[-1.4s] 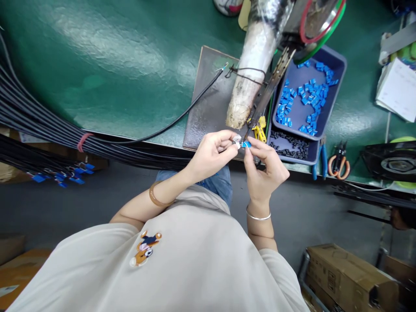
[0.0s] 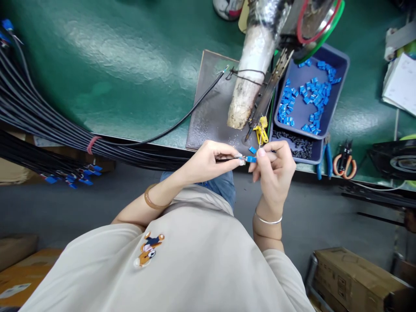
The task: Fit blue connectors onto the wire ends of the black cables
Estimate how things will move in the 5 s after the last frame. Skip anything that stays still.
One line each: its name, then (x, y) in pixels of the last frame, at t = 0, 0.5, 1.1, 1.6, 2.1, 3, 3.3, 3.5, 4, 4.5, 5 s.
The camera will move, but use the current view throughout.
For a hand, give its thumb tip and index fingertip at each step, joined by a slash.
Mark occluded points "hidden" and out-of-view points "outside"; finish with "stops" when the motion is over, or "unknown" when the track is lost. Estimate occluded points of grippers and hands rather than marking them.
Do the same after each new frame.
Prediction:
black cable with stripped wire ends: (224, 158) (223, 160) (223, 162) (222, 164) (222, 163) (223, 159) (224, 159) (224, 161) (224, 164) (231, 174) (222, 157)
small blue connector: (251, 159) (246, 163) (246, 159) (247, 157) (245, 160) (245, 159) (244, 160) (246, 157) (244, 161) (243, 157) (242, 152)
left hand: (244, 162)/(239, 168) (240, 170)/(233, 169) (240, 164)/(234, 165) (240, 161)/(236, 166) (242, 166)/(235, 166) (239, 163)/(232, 165) (239, 163)/(232, 166) (239, 163)/(235, 167) (240, 165)/(234, 167) (237, 174)/(234, 183) (237, 158)/(231, 159)
right hand: (258, 150)/(260, 156) (250, 160)/(251, 163) (245, 161)/(243, 160) (247, 161)/(245, 164) (246, 160)/(243, 159) (252, 163)/(252, 162) (247, 164)/(245, 163) (247, 162)/(249, 167) (247, 163)/(245, 165) (281, 147)/(284, 145) (271, 151)/(275, 152)

